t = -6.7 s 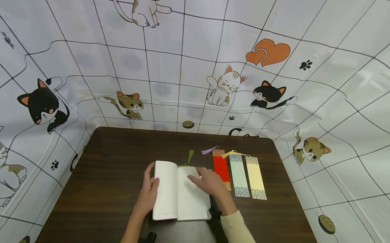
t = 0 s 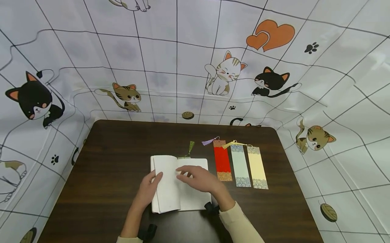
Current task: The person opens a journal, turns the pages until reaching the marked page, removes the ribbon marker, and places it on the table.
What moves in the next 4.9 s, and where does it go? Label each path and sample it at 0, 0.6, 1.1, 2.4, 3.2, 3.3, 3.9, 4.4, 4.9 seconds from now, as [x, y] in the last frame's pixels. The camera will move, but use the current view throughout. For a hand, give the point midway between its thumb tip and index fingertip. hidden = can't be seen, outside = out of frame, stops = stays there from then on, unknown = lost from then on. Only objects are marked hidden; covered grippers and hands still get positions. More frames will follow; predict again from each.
blue and green bookmark with tassel: hidden hidden hidden [184, 178] [185, 178] [185, 178] [187, 172] [228, 156] [263, 157]
left hand: [162, 170] [160, 178] [159, 178] [159, 176] [157, 177] [157, 177] [157, 177] [156, 176] [161, 175]
right hand: [175, 174] [195, 159] [196, 162] [171, 182] [185, 168] [185, 167] [188, 164] [229, 147] [265, 150]

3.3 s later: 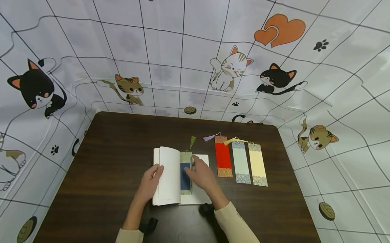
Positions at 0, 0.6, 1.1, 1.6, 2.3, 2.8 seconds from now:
blue and green bookmark with tassel: [186, 173] [188, 168] [230, 153] [265, 155] [276, 169] [274, 170]
left hand: [159, 171] [158, 171] [158, 171] [162, 170] [164, 169] [165, 159]
right hand: [187, 162] [190, 160] [231, 144] [267, 148] [279, 162] [279, 163]

